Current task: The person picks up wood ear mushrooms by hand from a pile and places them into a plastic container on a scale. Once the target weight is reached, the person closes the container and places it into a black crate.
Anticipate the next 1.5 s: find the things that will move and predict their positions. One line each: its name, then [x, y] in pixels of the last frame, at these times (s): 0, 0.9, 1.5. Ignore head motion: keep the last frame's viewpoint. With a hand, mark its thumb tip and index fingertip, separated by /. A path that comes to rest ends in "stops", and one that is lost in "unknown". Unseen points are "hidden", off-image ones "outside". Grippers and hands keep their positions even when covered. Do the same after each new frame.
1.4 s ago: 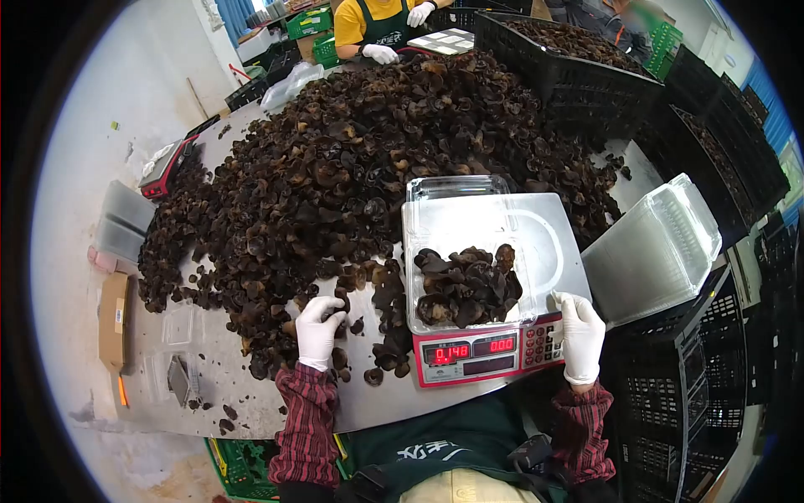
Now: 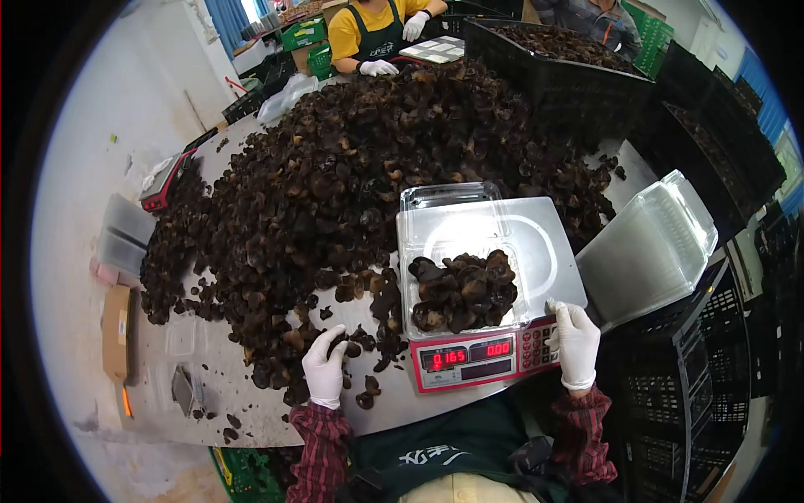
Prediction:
clear plastic clamshell container: [459, 273] [458, 272] [451, 292]
left hand: [342, 345]/[339, 326] [407, 235]/[402, 208] [412, 337]/[399, 292]
right hand: [558, 306]/[550, 307] [557, 305]/[547, 308] [521, 313]/[509, 326]

